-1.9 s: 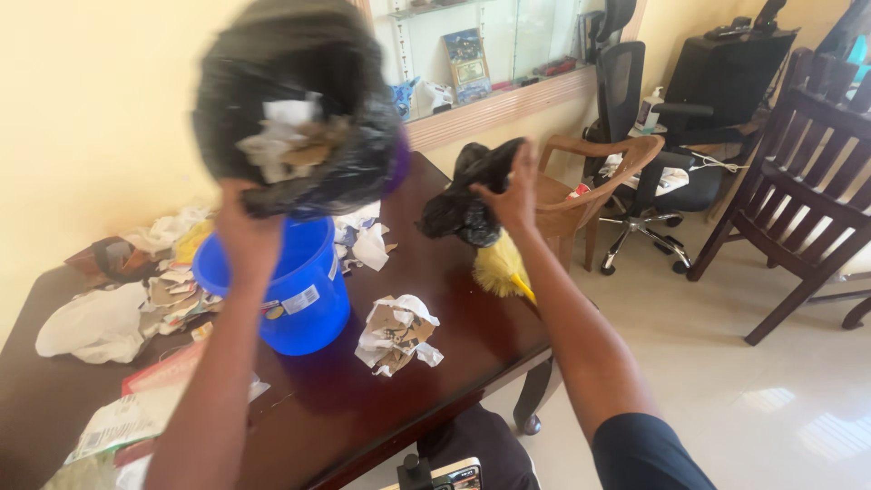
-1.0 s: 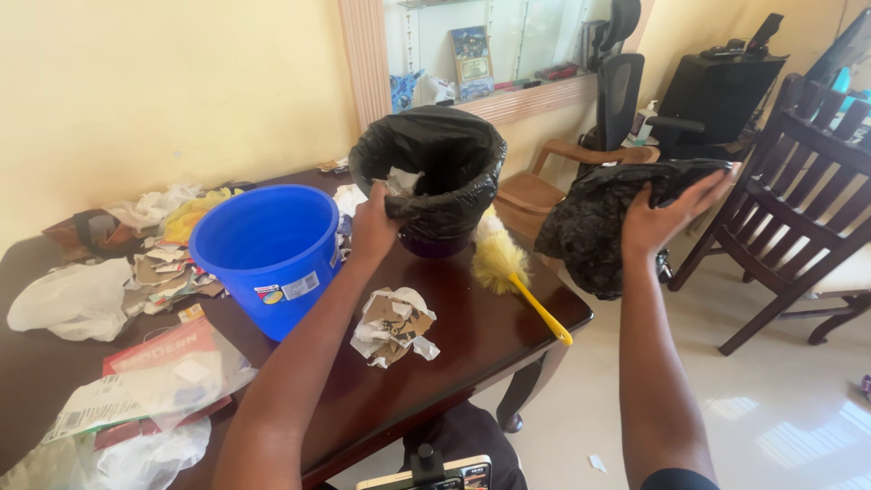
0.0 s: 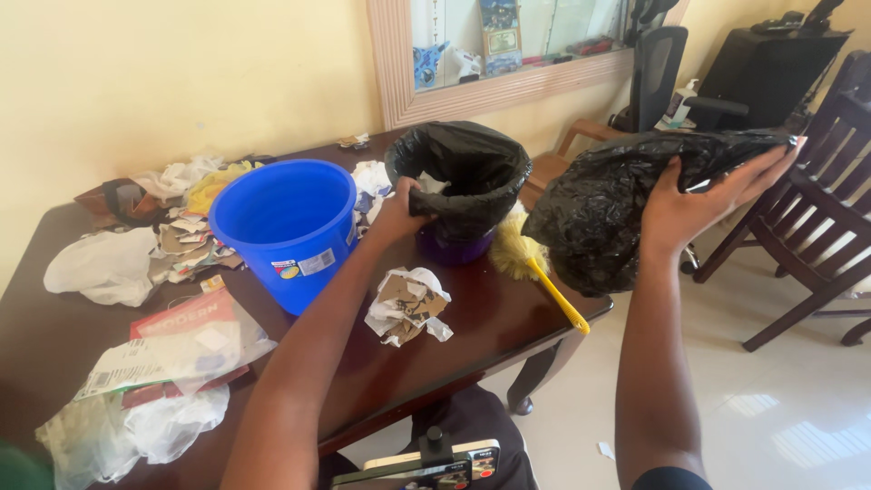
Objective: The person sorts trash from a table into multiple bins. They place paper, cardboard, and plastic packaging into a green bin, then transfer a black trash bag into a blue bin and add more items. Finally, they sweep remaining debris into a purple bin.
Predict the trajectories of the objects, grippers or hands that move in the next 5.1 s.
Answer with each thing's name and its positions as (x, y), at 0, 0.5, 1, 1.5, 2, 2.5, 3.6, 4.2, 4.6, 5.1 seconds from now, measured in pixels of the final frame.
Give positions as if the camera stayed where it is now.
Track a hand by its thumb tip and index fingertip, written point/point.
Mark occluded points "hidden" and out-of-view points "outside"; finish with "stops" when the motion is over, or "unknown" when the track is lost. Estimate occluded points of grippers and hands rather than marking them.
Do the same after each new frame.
purple bin with black liner: (459, 191) (274, 371) stops
black trash bag: (615, 204) (539, 168) (378, 160) (390, 187) (376, 222) (351, 250) (309, 359) (276, 366) (273, 315) (259, 322)
blue plastic bin: (290, 233) (290, 233) (276, 243) (255, 268) (272, 300) (266, 294) (223, 312) stops
left hand: (435, 217)/(415, 186) (378, 231)/(349, 177) (280, 267)/(262, 234) (289, 333)/(291, 315) (309, 352)/(309, 338) (325, 352)/(305, 343) (261, 310)/(259, 287) (262, 280)/(253, 275) (235, 307)/(219, 304) (192, 297)/(202, 285)
right hand: (670, 168)/(779, 154) (576, 123)/(682, 78) (419, 81)/(504, 24) (441, 106)/(540, 56) (415, 138)/(501, 81) (364, 174)/(433, 117) (361, 260)/(362, 260) (329, 351)/(319, 305) (284, 338)/(318, 268) (320, 313)/(301, 270)

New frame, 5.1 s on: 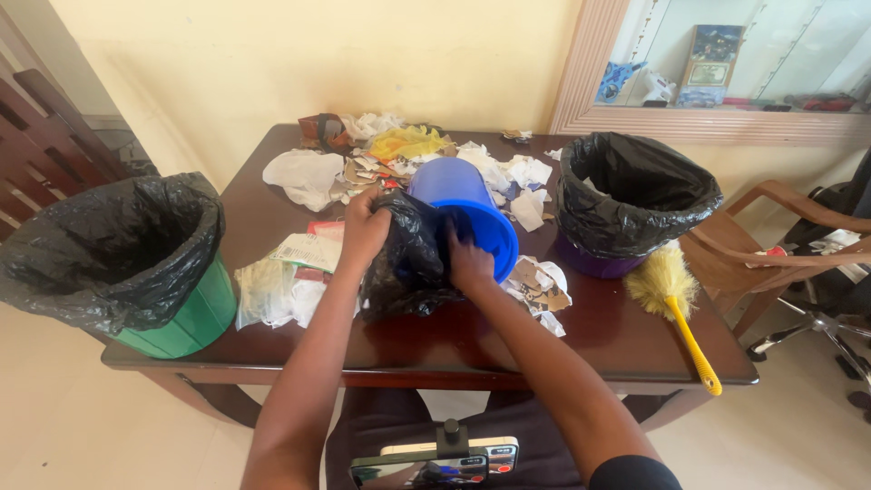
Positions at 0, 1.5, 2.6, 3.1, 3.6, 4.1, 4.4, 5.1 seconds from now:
black trash bag: (412, 255) (418, 255) (427, 229) (434, 225) (440, 216) stops
blue plastic bin: (464, 215) (467, 220) (442, 244) (442, 239) (442, 232) (444, 221) stops
left hand: (382, 212)/(392, 206) (401, 199)/(391, 193) (372, 188)/(375, 195) (351, 222)/(350, 212) (400, 270)/(386, 279) (425, 280)/(436, 256) (436, 309)/(434, 283) (406, 248)/(404, 250)
right hand: (455, 270)/(453, 228) (433, 236)/(448, 230) (465, 190)/(490, 191) (487, 190)/(505, 199) (495, 192)/(511, 204) (500, 198)/(506, 203) (504, 200)/(511, 206) (505, 201)/(522, 199)

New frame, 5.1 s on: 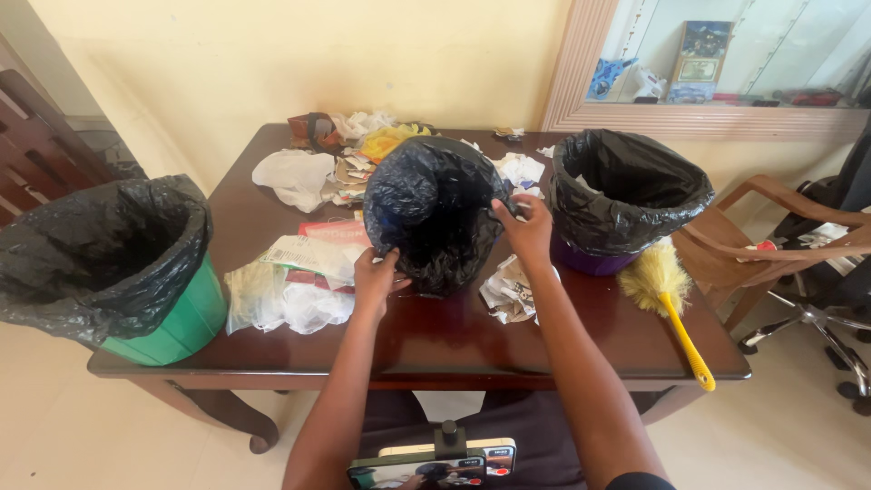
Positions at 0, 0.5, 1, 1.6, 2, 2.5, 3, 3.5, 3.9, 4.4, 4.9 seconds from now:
black trash bag: (435, 214) (437, 210) (434, 211) (455, 241) (462, 241) (440, 218) (464, 252) (477, 260) (456, 238) stops
blue plastic bin: (438, 222) (438, 221) (435, 219) (447, 234) (453, 234) (440, 222) (458, 248) (471, 254) (453, 238) stops
left hand: (396, 249)/(395, 251) (392, 250)/(392, 247) (391, 253)/(391, 250) (400, 268)/(398, 250) (403, 271)/(402, 257) (387, 258)/(386, 255) (400, 276)/(395, 276) (408, 280)/(406, 279) (394, 265)/(395, 261) (398, 265)/(393, 271) (397, 259)/(388, 271)
right hand: (496, 201)/(514, 198) (503, 240)/(499, 250) (516, 236)/(527, 223) (428, 274)/(441, 240) (432, 255)/(435, 231) (415, 250)/(426, 229) (421, 235)/(418, 217) (432, 257)/(428, 228) (432, 261)/(431, 249) (429, 277)/(440, 276) (438, 241)/(434, 236)

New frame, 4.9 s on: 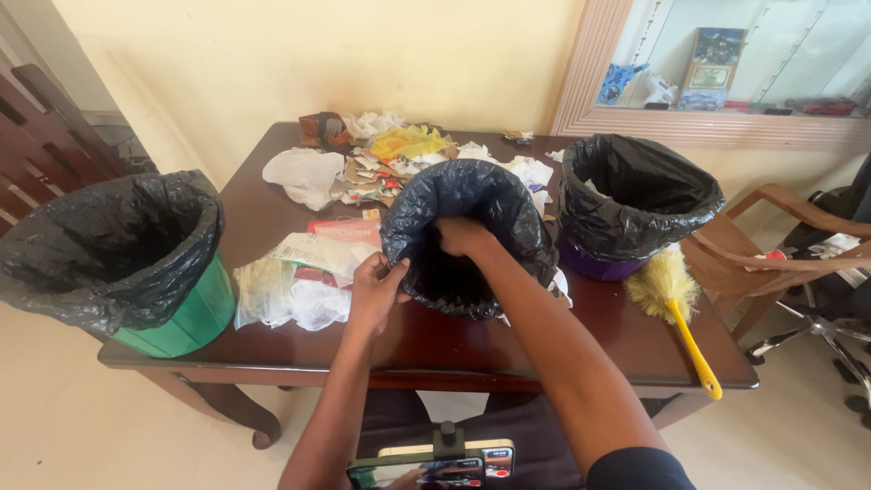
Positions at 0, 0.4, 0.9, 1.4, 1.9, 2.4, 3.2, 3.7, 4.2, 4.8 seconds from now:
black trash bag: (467, 235) (476, 246) (466, 237) (459, 230) (462, 235) (448, 228) (459, 218) (458, 208) (452, 217) (456, 228)
blue plastic bin: (464, 237) (472, 244) (463, 238) (458, 233) (460, 238) (448, 232) (458, 223) (457, 217) (453, 224) (455, 232)
left hand: (407, 260)/(397, 271) (414, 270)/(405, 278) (406, 259)/(399, 273) (400, 251)/(396, 264) (403, 249)/(395, 266) (390, 250)/(389, 262) (382, 231)/(382, 236) (406, 219)/(402, 230) (402, 244)/(399, 250) (409, 260)/(407, 269)
right hand: (447, 243)/(442, 238) (447, 247)/(450, 236) (458, 240)/(455, 238) (436, 285)/(451, 280) (438, 261)/(443, 259) (505, 228)/(515, 235) (513, 229)/(506, 241) (516, 224)/(515, 230) (527, 248)/(529, 246) (493, 287)/(521, 269)

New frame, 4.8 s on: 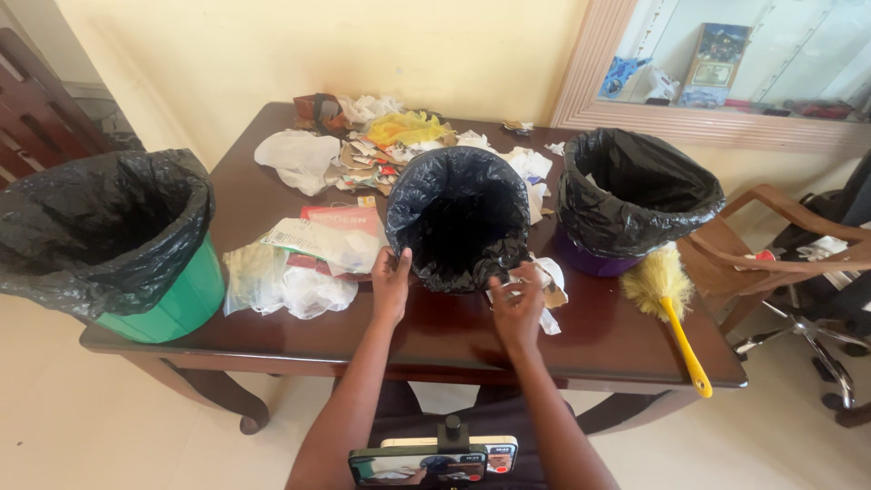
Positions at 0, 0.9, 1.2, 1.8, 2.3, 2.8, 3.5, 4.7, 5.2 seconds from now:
black trash bag: (457, 219) (450, 215) (447, 212) (453, 195) (480, 171) (421, 157) (326, 175) (300, 191) (312, 198)
blue plastic bin: (456, 223) (449, 220) (446, 216) (448, 201) (460, 174) (403, 163) (327, 181) (301, 194) (313, 201)
pile of plastic packaging: (298, 264) (298, 264) (298, 264) (312, 264) (357, 277) (400, 297) stops
clear plastic zip bag: (343, 234) (343, 234) (343, 234) (358, 238) (402, 259) (440, 273) (466, 262) stops
small orange wrapper: (366, 201) (366, 201) (366, 201) (366, 201) (366, 201) hidden hidden (376, 204) (388, 212)
left hand: (407, 250)/(405, 260) (405, 261)/(399, 255) (362, 271)/(342, 244) (344, 266)/(301, 242) (383, 288)/(343, 260) (436, 299)/(396, 265) (313, 233)/(318, 235) (275, 237)/(273, 231) (287, 242)/(291, 239)
right hand: (492, 280)/(521, 263) (455, 281)/(464, 259) (454, 277)/(464, 254) (477, 245)/(481, 234) (505, 226)/(507, 212) (460, 211)/(461, 196) (376, 219)/(384, 205) (363, 234)/(373, 221) (421, 203)/(421, 199)

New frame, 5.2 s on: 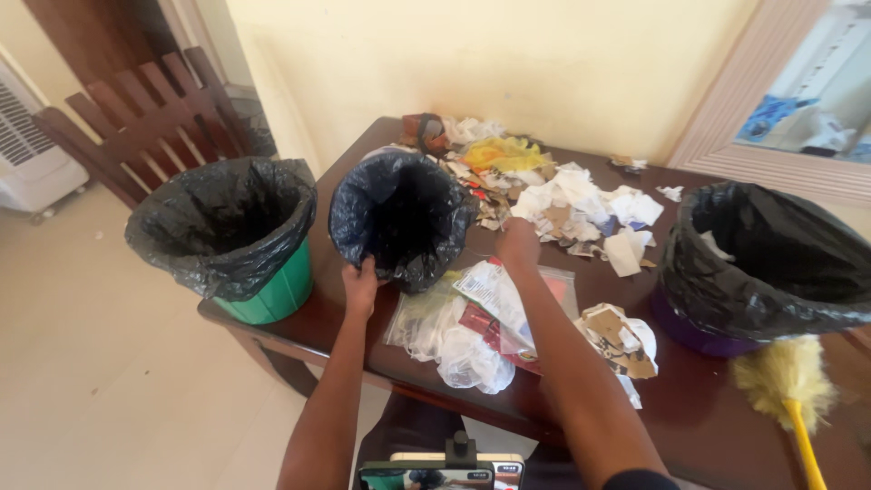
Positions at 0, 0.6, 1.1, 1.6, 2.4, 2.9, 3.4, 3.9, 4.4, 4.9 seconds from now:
black trash bag: (400, 218) (432, 235) (441, 237) (438, 240) (437, 243) (439, 243) (440, 244) (438, 246) (442, 244) (444, 242)
blue plastic bin: (400, 220) (427, 216) (435, 216) stops
clear plastic zip bag: (542, 306) (542, 306) (542, 306) (543, 295) (544, 276) (566, 304) (519, 289) (505, 285) (464, 300) (449, 245)
small orange wrapper: (469, 242) (486, 263) (449, 249) (445, 256) (445, 256) (445, 256) (445, 256) (445, 256) hidden hidden
left hand: (371, 255)/(375, 253) (394, 260)/(397, 257) (396, 263)/(398, 257) (394, 265)/(394, 260) (392, 264)/(393, 262) (395, 260)/(396, 256) stops
right hand: (504, 237)/(505, 233) (470, 286)/(474, 283) (445, 275)/(460, 237) (510, 336)/(512, 298) (543, 310)/(545, 300) (585, 311)/(610, 307) (509, 295)/(538, 314) (486, 297)/(513, 301) (487, 313)/(486, 305) (460, 261)/(470, 256)

